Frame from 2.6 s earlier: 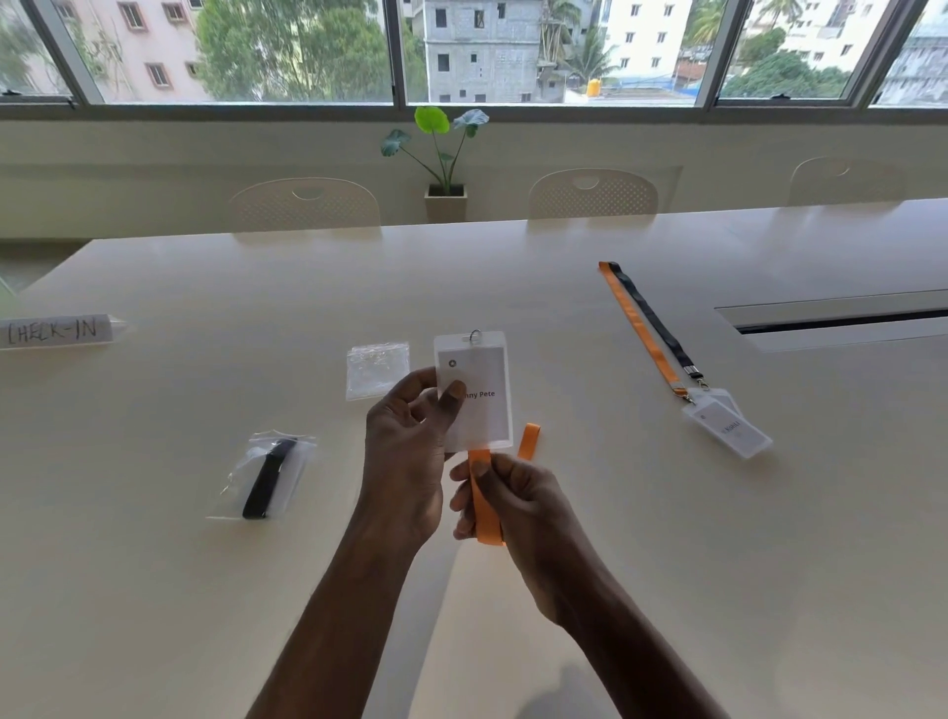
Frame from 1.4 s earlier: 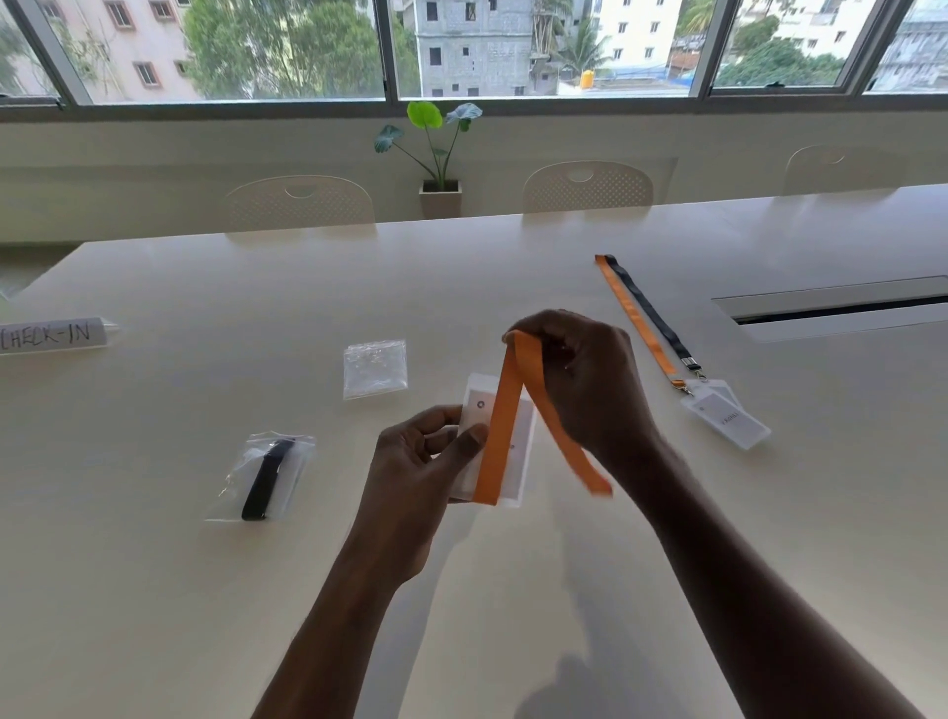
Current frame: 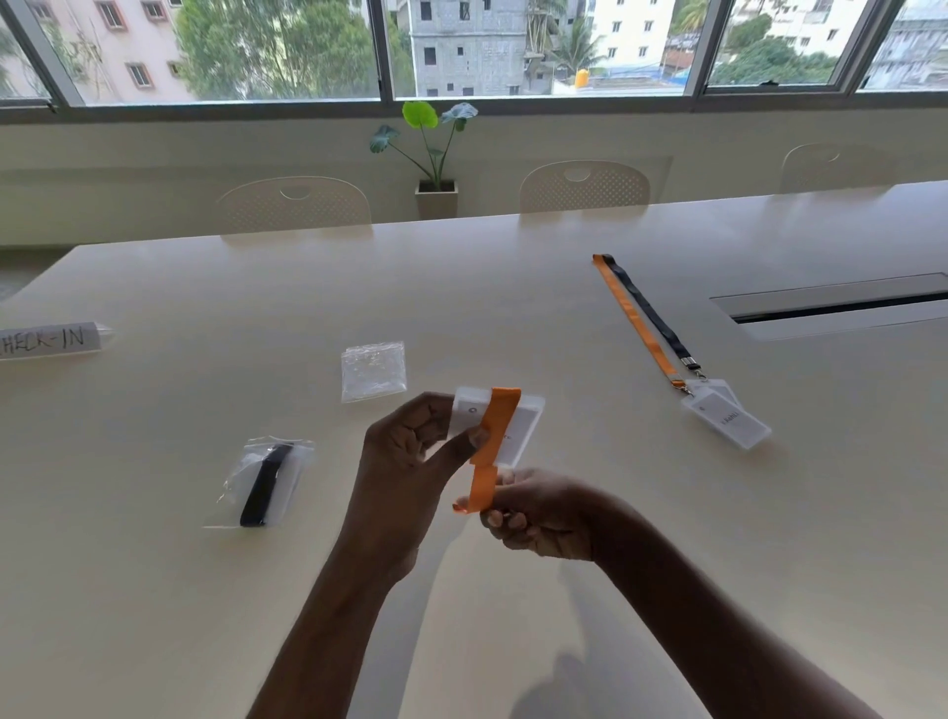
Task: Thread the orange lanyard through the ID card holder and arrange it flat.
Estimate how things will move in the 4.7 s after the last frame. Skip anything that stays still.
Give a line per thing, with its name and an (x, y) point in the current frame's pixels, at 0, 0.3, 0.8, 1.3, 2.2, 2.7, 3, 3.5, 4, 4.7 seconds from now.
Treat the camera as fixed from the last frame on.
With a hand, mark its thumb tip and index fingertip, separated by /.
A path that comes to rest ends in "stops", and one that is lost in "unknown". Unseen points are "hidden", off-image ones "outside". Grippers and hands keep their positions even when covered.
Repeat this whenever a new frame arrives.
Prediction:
ID card holder with orange lanyard: (496, 427) (462, 398) (466, 401) (467, 412) (498, 475) (513, 494) (516, 511) (515, 525) (516, 526) (564, 525)
left hand: (483, 436)/(484, 410) (454, 401)/(443, 381) (454, 406)/(442, 392) (455, 409)/(456, 398) (497, 464)/(488, 466) (510, 479)/(505, 479) (512, 487)/(495, 477) (509, 504)/(488, 472) (516, 506)/(505, 478) (549, 507)/(540, 481)
right hand: (470, 499)/(466, 510) (509, 437)/(481, 458) (494, 463)/(477, 474) (483, 491)/(466, 498) (512, 456)/(498, 451) (513, 431)/(519, 426) (503, 447)/(515, 442) (507, 466)/(507, 466) (510, 458)/(512, 451) (572, 484)/(576, 467)

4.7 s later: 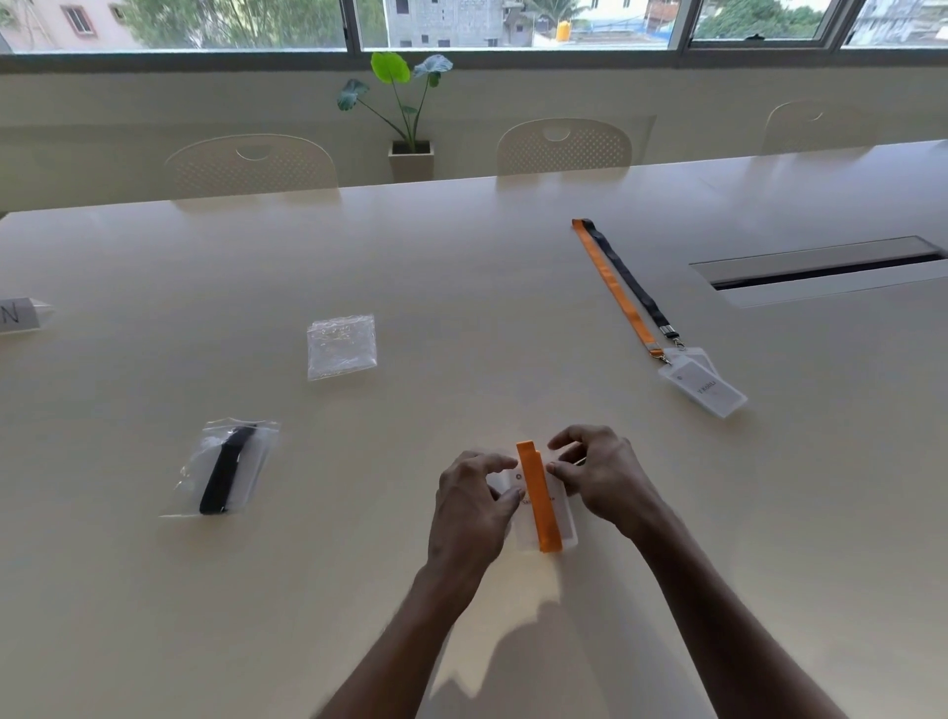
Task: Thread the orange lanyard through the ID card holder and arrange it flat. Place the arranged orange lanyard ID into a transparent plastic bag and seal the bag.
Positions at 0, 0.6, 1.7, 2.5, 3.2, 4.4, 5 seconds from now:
ID card holder with orange lanyard: (539, 501) (534, 480) stops
clear zip bag: (342, 347) (342, 347) (334, 339) (317, 343) (424, 475) (463, 493) (479, 493)
left hand: (524, 483)/(515, 457) (368, 399)/(356, 372) (349, 377)/(341, 353) (284, 305)/(310, 332) (422, 488)/(427, 480) (488, 507)/(485, 506) (489, 508)/(492, 507)
right hand: (548, 459)/(553, 442) (384, 356)/(391, 359) (356, 333)/(363, 333) (360, 362)/(360, 365) (446, 514)/(457, 488) (494, 512)/(495, 527) (488, 512)/(489, 527)

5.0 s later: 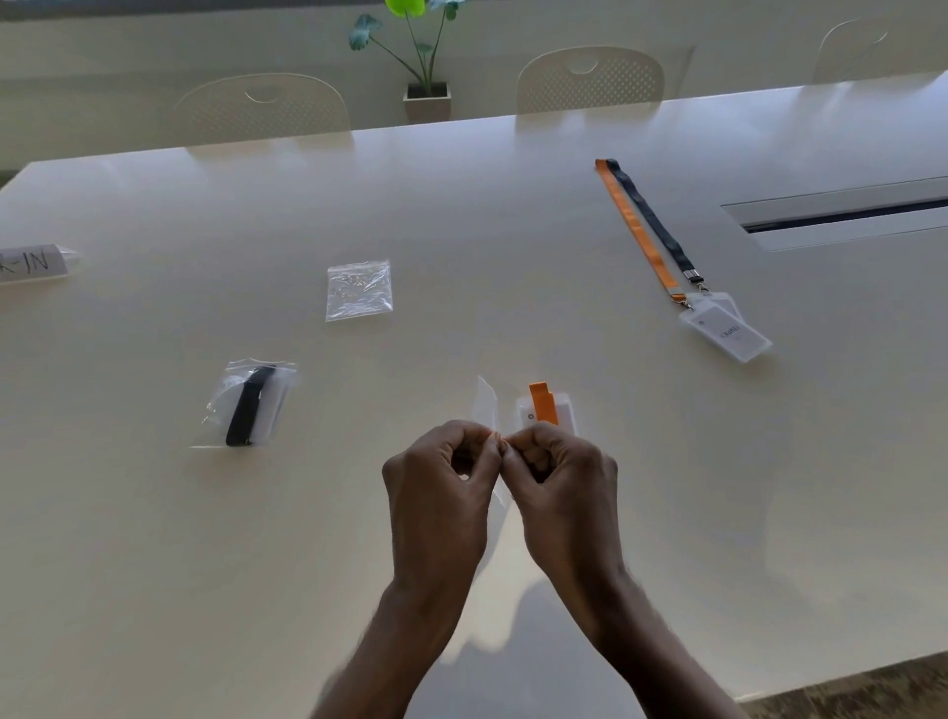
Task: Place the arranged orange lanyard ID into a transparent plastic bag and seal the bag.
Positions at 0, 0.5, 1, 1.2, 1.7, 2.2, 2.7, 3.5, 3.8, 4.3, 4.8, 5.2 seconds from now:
ID card holder with orange lanyard: (545, 412) (545, 412) (545, 412) (545, 412) (545, 412) (545, 412) (551, 438) (540, 371) (530, 382) (532, 372) (525, 372) (513, 382)
clear zip bag: (489, 422) (495, 425) (494, 425) (491, 420) (478, 425) (473, 420) (465, 413) (482, 377) (479, 361) (497, 358) (506, 361) (510, 381)
left hand: (499, 438)/(502, 437) (494, 441)/(492, 439) (474, 439)/(478, 418) (484, 440)/(488, 419) (467, 421)/(472, 397) (462, 410)/(463, 386) (452, 403)/(456, 381) (487, 372)/(484, 362) (486, 366)/(487, 360) (521, 367)/(516, 349) (519, 365)/(513, 349) (492, 356)/(486, 346)
right hand: (498, 443)/(499, 456) (528, 428)/(524, 445) (527, 436)/(527, 420) (510, 436)/(516, 424) (573, 408)/(584, 405) (529, 404)/(539, 354) (532, 403)/(545, 383) (563, 360)/(580, 373) (550, 378)/(566, 389) (536, 363)/(552, 376) (525, 377)/(537, 381) (505, 390)/(514, 364)

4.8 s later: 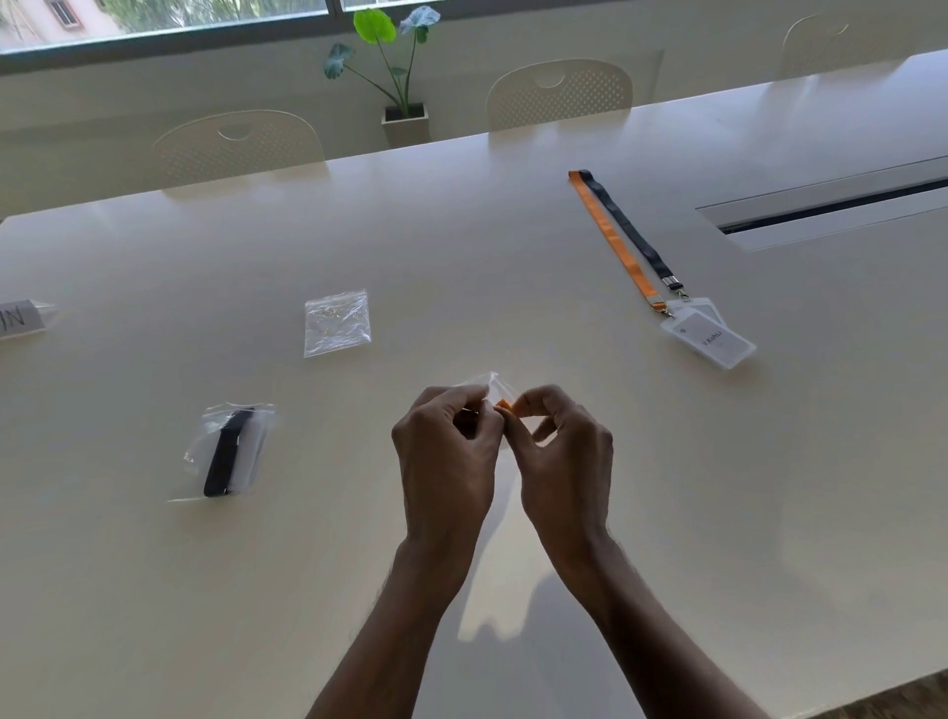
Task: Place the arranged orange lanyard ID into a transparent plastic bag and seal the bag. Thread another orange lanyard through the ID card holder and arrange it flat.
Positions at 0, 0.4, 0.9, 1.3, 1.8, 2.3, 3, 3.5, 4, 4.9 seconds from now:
ID card holder with orange lanyard: (498, 403) (485, 417) (472, 456) (432, 455) (294, 464) (283, 441) (273, 432) stops
clear zip bag: (480, 391) (485, 412) (473, 452) (445, 452) (315, 464) (293, 444) (274, 433) (281, 430) stops
left hand: (491, 396)/(484, 380) (463, 389)/(457, 379) (458, 397)/(442, 364) (402, 409)/(408, 406) (254, 416)/(248, 404) (237, 451)/(229, 418) (266, 446)/(262, 420) (340, 429)/(317, 398) (543, 383)/(521, 347) (669, 342)/(643, 313)
right hand: (500, 407)/(512, 410) (479, 424)/(486, 396) (489, 403)/(498, 375) (475, 395)/(468, 405) (331, 411)/(336, 421) (314, 396)/(321, 407) (298, 395)/(317, 378) (365, 403)/(381, 374) (591, 353)/(609, 327) (689, 347)/(722, 318)

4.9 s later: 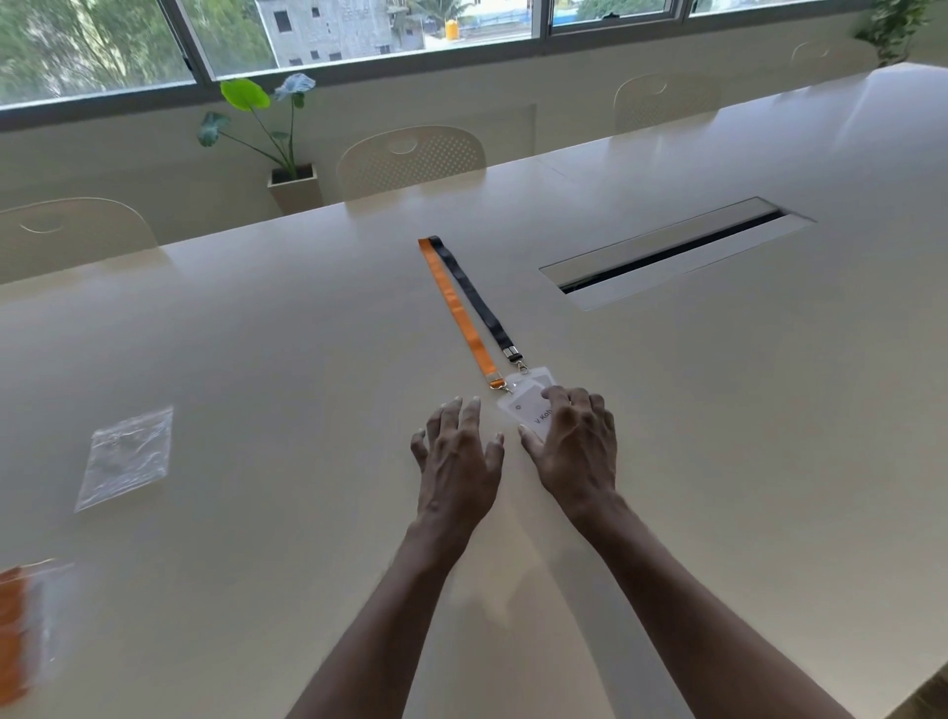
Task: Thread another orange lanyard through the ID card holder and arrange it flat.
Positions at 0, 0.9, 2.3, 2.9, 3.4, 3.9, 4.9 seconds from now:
ID card holder with orange lanyard (V.Kohli): (533, 409) (340, 483) (104, 526) (23, 568) (86, 665) (170, 670) (91, 608)
left hand: (496, 431)/(472, 399) (317, 472)/(328, 456) (76, 507)/(52, 506) (29, 518)/(28, 512) (80, 615)/(122, 563) (110, 713)/(131, 624) (5, 647)/(52, 565)
right hand: (522, 431)/(551, 395) (386, 460)/(372, 403) (186, 654)/(144, 656) outside (101, 534)/(62, 511) (204, 420)/(189, 449) (139, 633)/(108, 630)

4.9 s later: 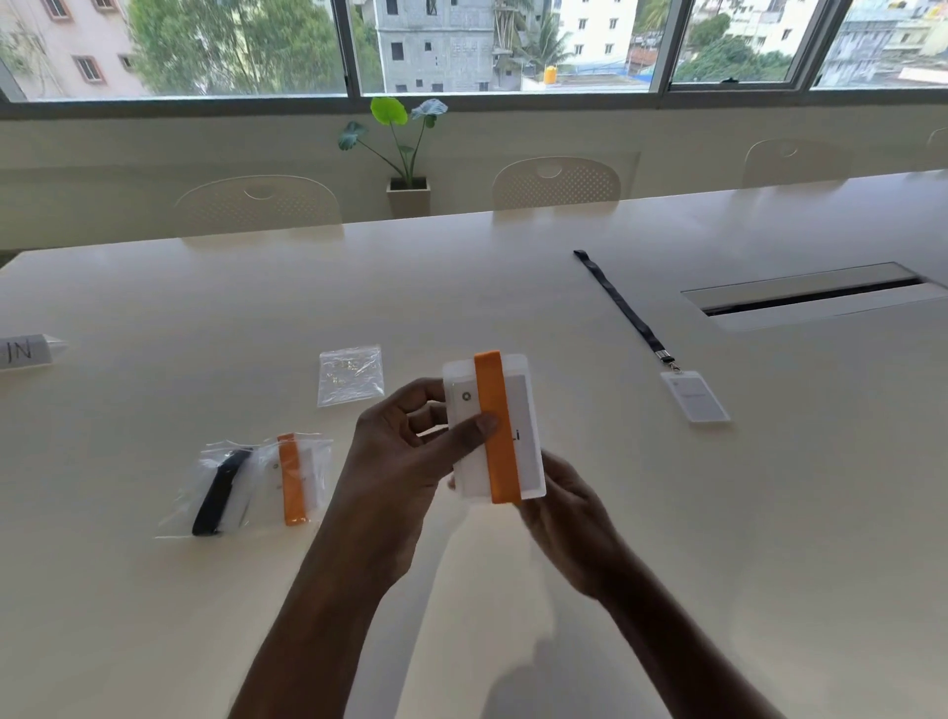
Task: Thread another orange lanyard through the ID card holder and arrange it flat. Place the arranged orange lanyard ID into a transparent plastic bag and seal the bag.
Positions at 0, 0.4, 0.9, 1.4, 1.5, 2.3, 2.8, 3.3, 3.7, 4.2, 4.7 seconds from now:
ID card holder with orange lanyard (V.Kohli): (495, 427) (477, 422) (467, 428) (495, 466) (498, 477) (508, 508) (515, 518) (520, 517) (506, 535) stops
left hand: (489, 424)/(475, 394) (473, 412)/(461, 389) (460, 412)/(449, 401) (493, 452)/(489, 436) (496, 461)/(492, 443) (506, 498)/(483, 474) (513, 508)/(493, 474) (513, 507)/(489, 476) (448, 456)/(436, 430) (348, 392)/(346, 384) (347, 391)/(345, 393)
right hand: (502, 458)/(471, 456) (485, 502)/(462, 520) (496, 507)/(499, 558) (523, 448)/(496, 435) (517, 432)/(505, 418) (499, 457)/(506, 445) (503, 463)/(503, 463) (505, 460)/(503, 444) (453, 409)/(457, 396) (371, 364)/(391, 362) (368, 367)/(388, 354)

